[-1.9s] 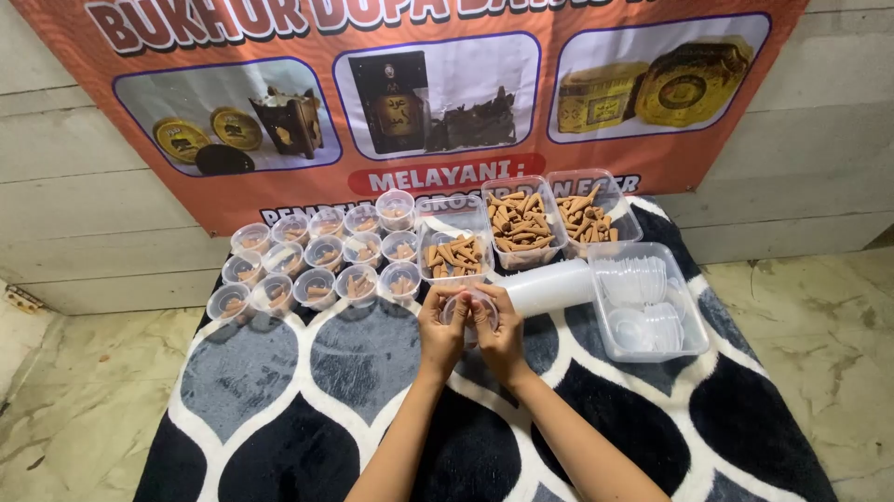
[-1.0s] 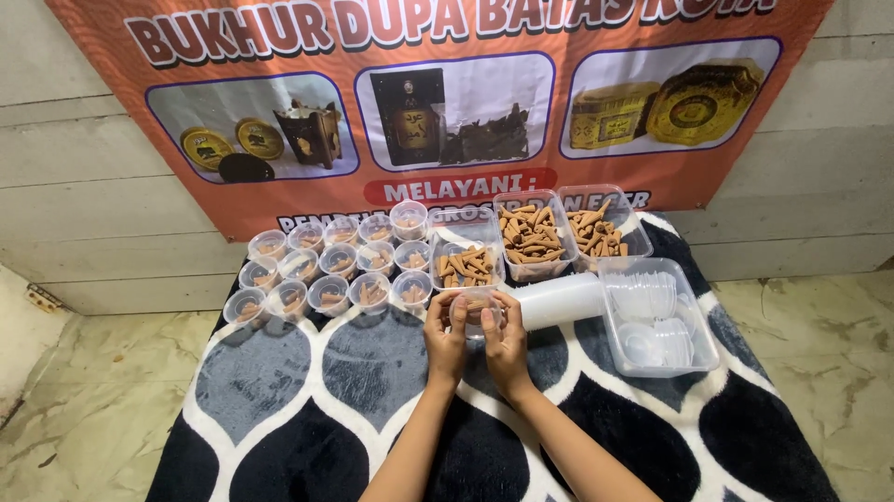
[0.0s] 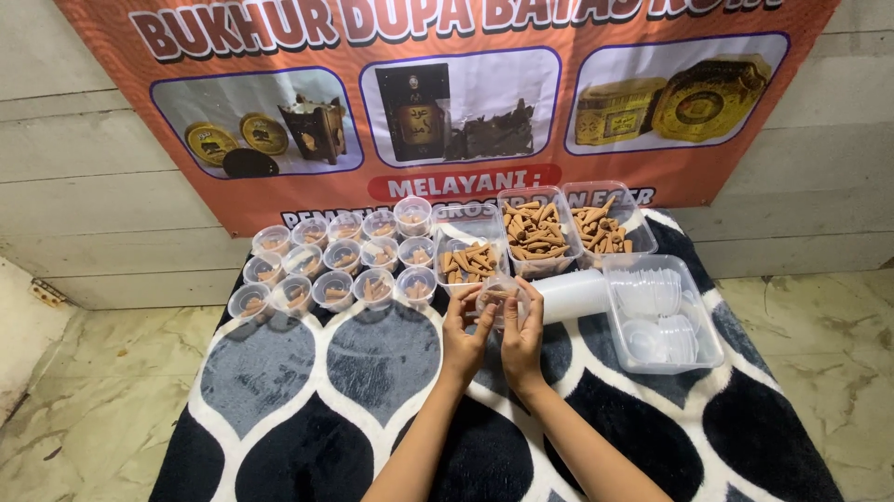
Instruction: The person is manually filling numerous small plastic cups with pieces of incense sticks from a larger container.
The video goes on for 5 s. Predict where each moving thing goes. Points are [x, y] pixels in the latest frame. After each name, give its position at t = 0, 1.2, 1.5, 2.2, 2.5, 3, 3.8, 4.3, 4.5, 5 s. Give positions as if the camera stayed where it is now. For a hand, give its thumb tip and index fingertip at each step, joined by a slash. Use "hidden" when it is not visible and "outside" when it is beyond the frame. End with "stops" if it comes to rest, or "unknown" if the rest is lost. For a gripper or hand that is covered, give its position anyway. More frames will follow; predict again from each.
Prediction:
lidded plastic cup of incense: [499, 303] [451, 305] [424, 306] [370, 227] [368, 217] [375, 214] stops
stack of nested plastic cups: [570, 296] [570, 296] [570, 296] [570, 296] [570, 296] [570, 296] [570, 296] [570, 296] [547, 300] [551, 301]
left hand: [496, 305]/[483, 285] [440, 291]/[444, 292] [413, 297]/[415, 298] [359, 233]/[354, 229] [362, 224]/[357, 222] [358, 217]/[362, 215] [423, 298]/[426, 288] [499, 343]/[481, 301] [527, 338]/[498, 292] [506, 334]/[496, 294]
right hand: [510, 298]/[515, 276] [477, 319]/[491, 301] [445, 341]/[447, 316] [384, 256]/[379, 231] [378, 251]/[373, 225] [384, 258]/[372, 235] [467, 296]/[455, 285] [488, 295]/[477, 281] [537, 297]/[524, 290] [516, 315]/[508, 296]

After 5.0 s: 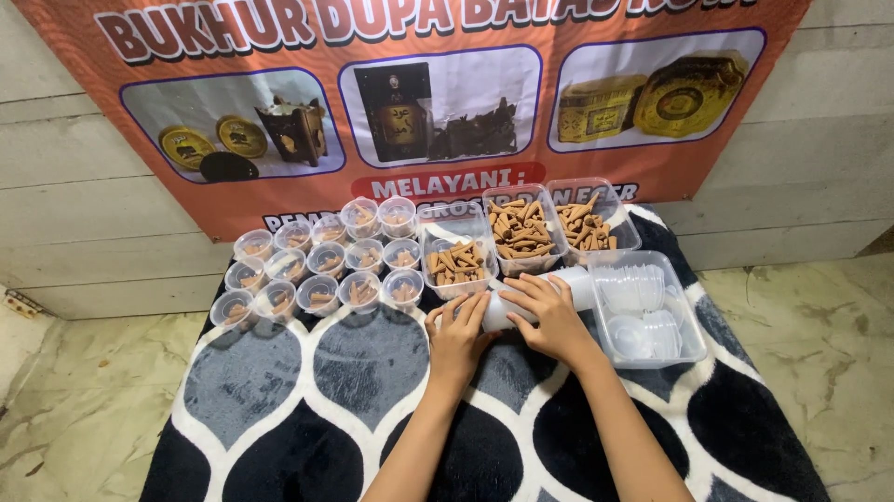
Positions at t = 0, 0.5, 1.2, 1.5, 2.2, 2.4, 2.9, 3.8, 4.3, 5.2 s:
open clear plastic cup: [487, 312] [475, 324] [462, 330] stops
left hand: [497, 335]/[487, 295] [482, 352]/[469, 305] [473, 359]/[462, 309] stops
right hand: [507, 316]/[499, 297] [515, 307]/[506, 292] [509, 301]/[506, 292] [490, 285]/[477, 268] [449, 287]/[451, 279] [442, 292]/[447, 287] [444, 291]/[455, 300] [441, 293]/[456, 304] [456, 292]/[450, 289] [470, 319]/[462, 323]

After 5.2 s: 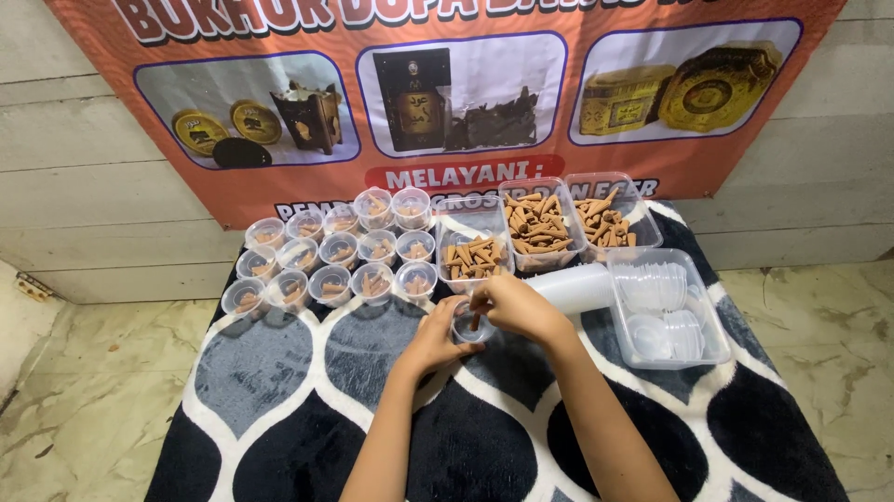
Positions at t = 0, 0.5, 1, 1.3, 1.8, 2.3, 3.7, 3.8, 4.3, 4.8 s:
right hand: [484, 314]/[476, 317] [473, 325]/[463, 316] [474, 322]/[459, 311] [472, 324]/[457, 311] [488, 274]/[479, 274] [474, 276]/[470, 271] [483, 301]/[452, 278] [482, 300]/[453, 277] [481, 299]/[453, 268] [494, 291]/[455, 259]

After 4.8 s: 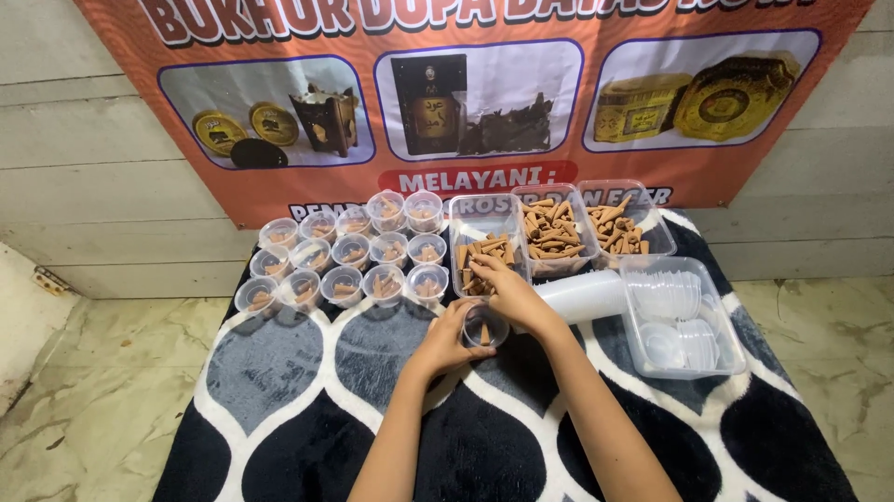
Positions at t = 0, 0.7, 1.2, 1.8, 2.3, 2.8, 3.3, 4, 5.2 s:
brown incense cone: hidden [470, 268] [470, 278] [477, 327] stops
right hand: [504, 297]/[466, 264] [506, 279]/[466, 258] [493, 276]/[469, 270] [491, 324]/[471, 326] [499, 322]/[478, 333] [496, 275]/[480, 275] [495, 281]/[484, 274] [491, 295]/[484, 287] [497, 286]/[482, 285]

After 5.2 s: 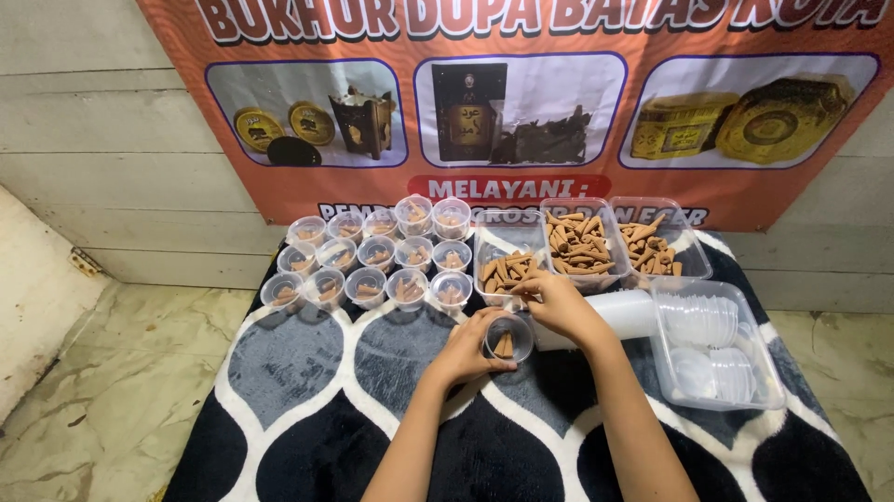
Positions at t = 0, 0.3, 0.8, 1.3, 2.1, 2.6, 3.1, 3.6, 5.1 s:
brown incense cone: hidden [525, 292] [515, 318] [507, 342] [508, 345] [508, 345] [508, 345] [508, 345] hidden
right hand: [525, 300]/[509, 297] [524, 297]/[518, 296] [513, 340]/[520, 341] [515, 346]/[516, 347] [505, 275]/[509, 277] [496, 293]/[506, 313] [491, 295]/[493, 307] [493, 294]/[495, 298] [498, 287]/[496, 275]

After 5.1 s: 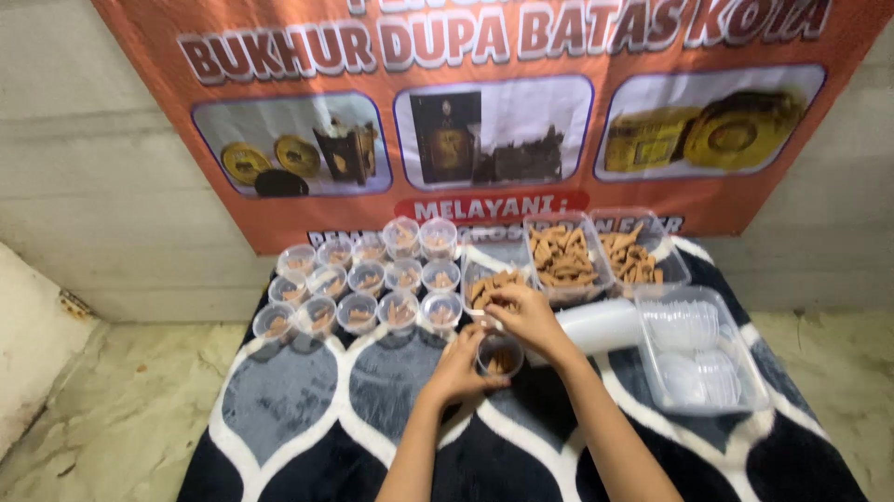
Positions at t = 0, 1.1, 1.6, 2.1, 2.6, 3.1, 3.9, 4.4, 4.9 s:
brown incense cone: [489, 303] [496, 361] [496, 362] [497, 365] [497, 365] hidden hidden hidden hidden
right hand: [486, 309]/[484, 296] [511, 372]/[510, 371] [507, 372]/[506, 371] [501, 307]/[494, 305] [497, 315]/[490, 311] [471, 335]/[481, 325] [478, 331]/[476, 311] [477, 309]/[464, 300] [505, 368]/[503, 371]

